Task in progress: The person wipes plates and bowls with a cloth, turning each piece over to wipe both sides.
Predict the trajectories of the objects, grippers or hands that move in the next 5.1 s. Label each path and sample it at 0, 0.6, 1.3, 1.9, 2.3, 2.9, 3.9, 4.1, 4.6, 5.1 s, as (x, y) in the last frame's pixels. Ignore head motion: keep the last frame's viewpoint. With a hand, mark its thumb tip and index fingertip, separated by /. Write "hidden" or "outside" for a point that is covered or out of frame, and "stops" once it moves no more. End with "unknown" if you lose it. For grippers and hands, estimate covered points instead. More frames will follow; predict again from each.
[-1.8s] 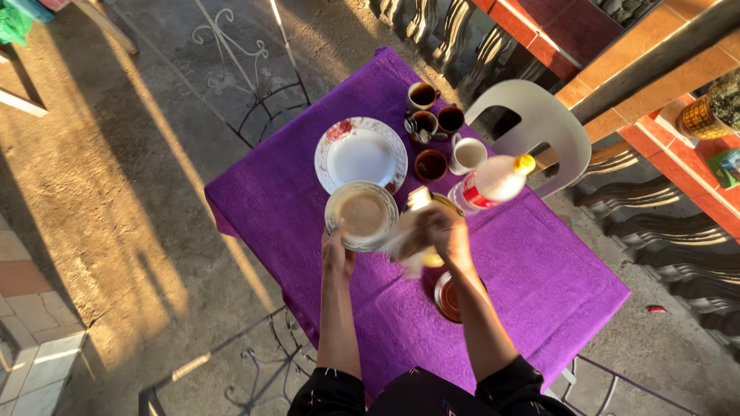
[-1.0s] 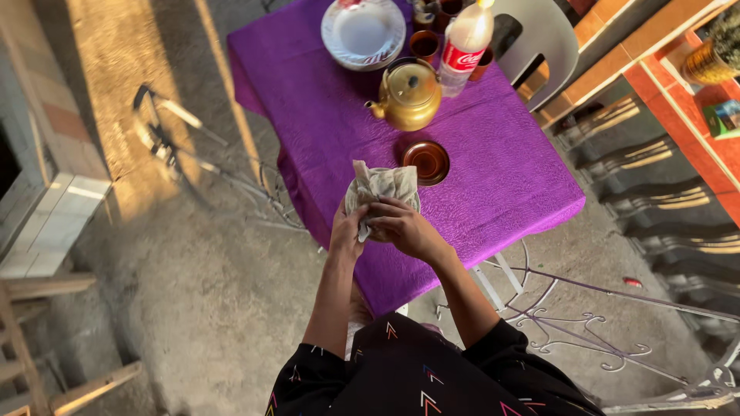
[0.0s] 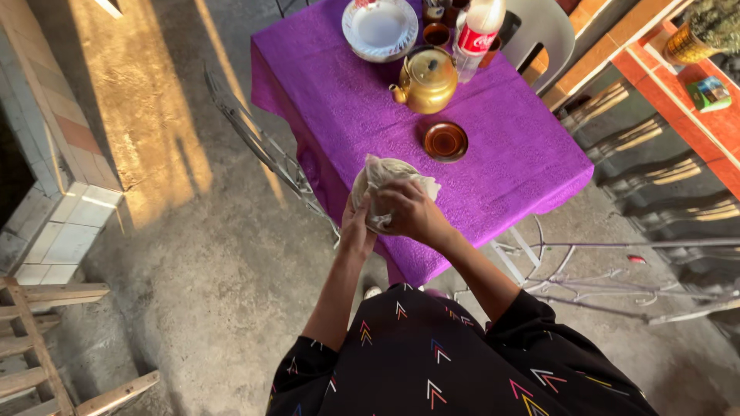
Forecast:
small beige plate with patterned rim: (385, 195) (400, 210) (428, 200) (421, 192) (410, 198) (396, 190) (397, 203) (399, 200) (394, 185) (385, 166)
white wiping cloth: (391, 185) (413, 172) (416, 159) (426, 162) (395, 171) (399, 185) (393, 177) (380, 174) (404, 174) (409, 171)
left hand: (364, 194)/(367, 180) (364, 189)/(398, 171) (410, 187)/(418, 165) (409, 188)/(407, 166) (397, 187)/(390, 160) (376, 197)/(375, 164) (405, 198)/(385, 172) (385, 188)/(386, 166) (366, 176)/(382, 162) (355, 177)/(361, 168)
right hand: (380, 228)/(377, 197) (382, 215)/(383, 175) (410, 201)/(410, 158) (421, 192)/(414, 151) (392, 212)/(388, 169) (387, 224)/(375, 183) (375, 189)/(350, 165) (374, 165)/(366, 142) (404, 167)/(405, 159) (414, 160)/(407, 158)

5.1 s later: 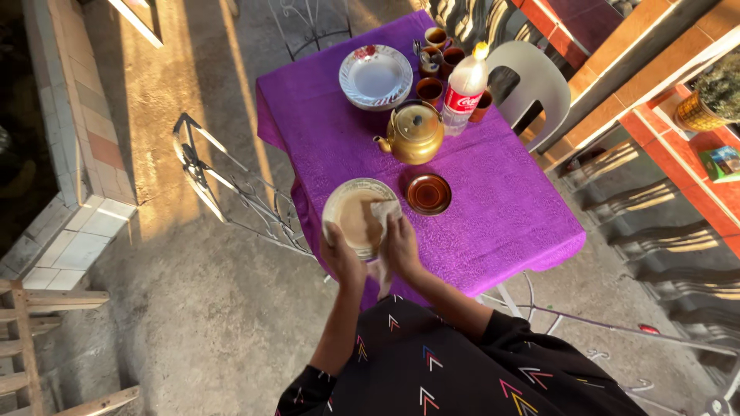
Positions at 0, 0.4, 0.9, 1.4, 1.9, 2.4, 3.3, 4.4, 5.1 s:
small beige plate with patterned rim: (361, 218) (377, 237) (383, 266) (397, 261) (390, 250) (374, 244) (380, 244) (372, 207) (385, 222)
white wiping cloth: (385, 225) (389, 217) (386, 244) (395, 234) (403, 226) (399, 236) (384, 216) (386, 237) (383, 261)
left hand: (328, 227)/(337, 218) (351, 226)/(356, 224) (370, 245)/(374, 237) (368, 240)/(373, 239) (363, 238)/(368, 242) (349, 238)/(354, 240) (356, 226)/(357, 221) (342, 216)/(343, 204) (355, 220)/(356, 215)
right hand: (391, 215)/(385, 211) (386, 218)/(392, 213) (387, 245)/(397, 239) (400, 231)/(386, 213) (407, 217)/(400, 206) (397, 233)/(391, 228) (382, 222)/(377, 217) (395, 222)/(386, 222) (387, 240)/(378, 238)

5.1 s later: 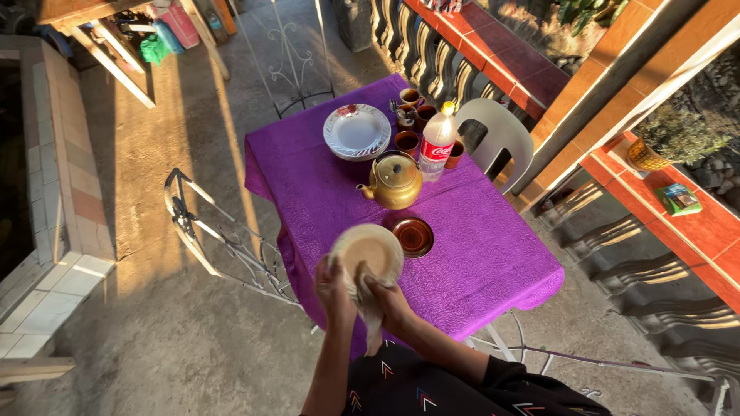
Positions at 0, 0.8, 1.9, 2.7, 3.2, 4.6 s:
small beige plate with patterned rim: (367, 259) (367, 284) (383, 273) (362, 259) (385, 272) (382, 287)
white wiping cloth: (368, 298) (382, 274) (384, 241) (406, 230) (390, 228) (381, 246)
left hand: (337, 259)/(338, 254) (353, 269)/(352, 257) (353, 265)/(350, 245) (334, 259)/(337, 256) (353, 266)/(360, 261) (356, 272)/(361, 267)
right hand: (370, 277)/(362, 276) (383, 276)/(379, 269) (402, 235)/(398, 229) (413, 250)/(412, 227) (405, 243)/(397, 224) (392, 259)/(385, 240)

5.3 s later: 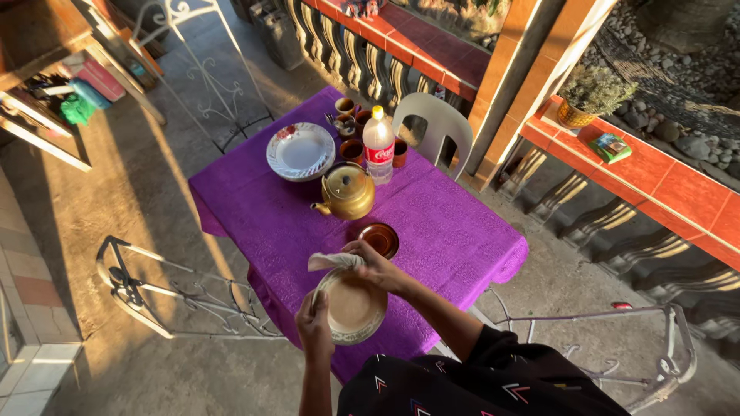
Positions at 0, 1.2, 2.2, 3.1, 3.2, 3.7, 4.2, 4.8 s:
small beige plate with patterned rim: (349, 305) (316, 285) (345, 311) (337, 277) (329, 271) (344, 299) (337, 299) (338, 308)
white wiping cloth: (334, 262) (351, 289) (337, 266) (352, 248) (351, 246) (343, 270) (366, 289) (363, 303)
left hand: (322, 292)/(330, 289) (282, 292)/(288, 285) (320, 291)/(328, 291) (307, 288)/(301, 270) (309, 291)/(294, 285) (320, 294)/(322, 286) (307, 300)/(302, 289) (311, 301)/(313, 296)
right hand: (354, 269)/(344, 252) (354, 286)/(345, 283) (346, 269)/(333, 268) (349, 259)/(344, 257) (352, 245)/(348, 240) (349, 272)/(337, 259) (364, 281)/(355, 278) (357, 290)/(349, 289)

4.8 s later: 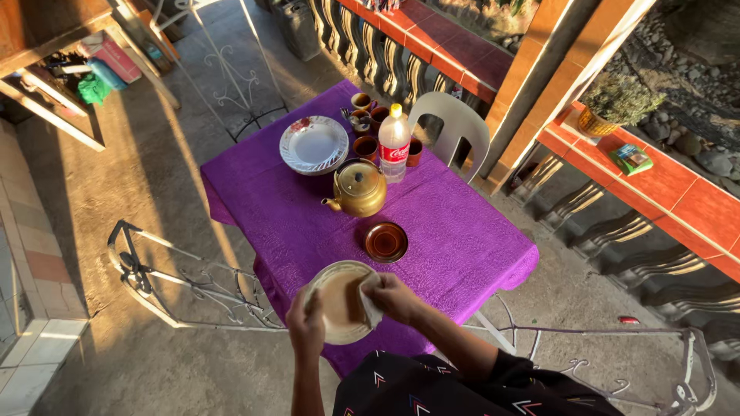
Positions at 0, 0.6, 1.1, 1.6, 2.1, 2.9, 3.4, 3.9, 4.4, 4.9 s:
small beige plate with patterned rim: (343, 302) (332, 285) (355, 312) (370, 329) (355, 312) (362, 302) (350, 297) (333, 288) (351, 306) (340, 289)
white wiping cloth: (369, 298) (350, 279) (349, 291) (373, 313) (364, 293) (360, 288) (361, 286) (352, 301) (340, 266) (326, 264)
left hand: (317, 292)/(320, 287) (299, 293)/(302, 281) (325, 290)/(331, 291) (356, 298)/(358, 294) (325, 298)/(331, 302) (330, 289)/(337, 291) (310, 290)/(321, 291) (288, 290)/(305, 292) (304, 303)/(335, 283) (296, 288)/(325, 268)
right hand: (364, 285)/(356, 283) (347, 267)/(346, 264) (354, 287)/(344, 277) (362, 301)/(328, 277) (359, 282)/(348, 249) (358, 284)/(333, 261) (359, 276)/(357, 254) (355, 290)/(352, 284) (336, 262)/(328, 254) (324, 268)/(328, 238)

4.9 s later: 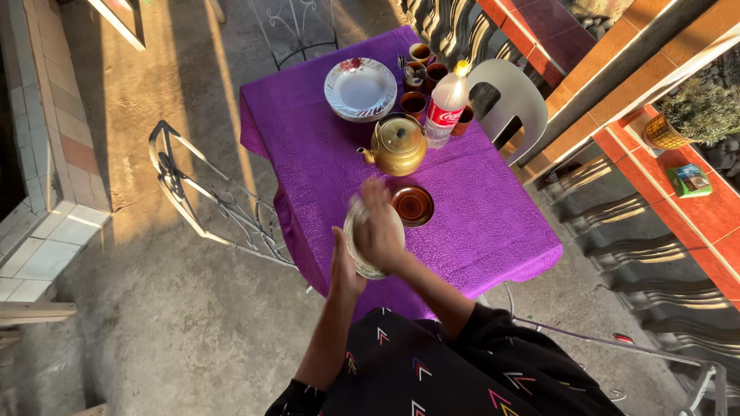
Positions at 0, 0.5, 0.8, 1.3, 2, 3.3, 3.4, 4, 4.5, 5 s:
small beige plate with patterned rim: (372, 240) (367, 234) (378, 242) (372, 240) (365, 247) (356, 244) (345, 248) (366, 249) (357, 241) (354, 241)
white wiping cloth: (364, 214) (343, 241) (357, 219) (348, 235) (367, 251) (356, 259) hidden hidden hidden hidden
left hand: (332, 230)/(361, 218) (317, 232)/(336, 211) (325, 237)/(347, 219) (327, 234)/(345, 217) (323, 236)/(342, 220) (310, 242)/(328, 226) (299, 248)/(316, 227) (330, 250)/(362, 229) (319, 242)/(348, 221) (316, 237)/(331, 212)
right hand: (362, 218)/(372, 188) (342, 285)/(337, 233) (339, 279)/(341, 228) (346, 298)/(340, 250) (377, 259)/(374, 241) (362, 284)/(351, 250) (368, 274)/(362, 238) (343, 243)/(336, 202) (347, 250)/(330, 220) (348, 267)/(339, 242)

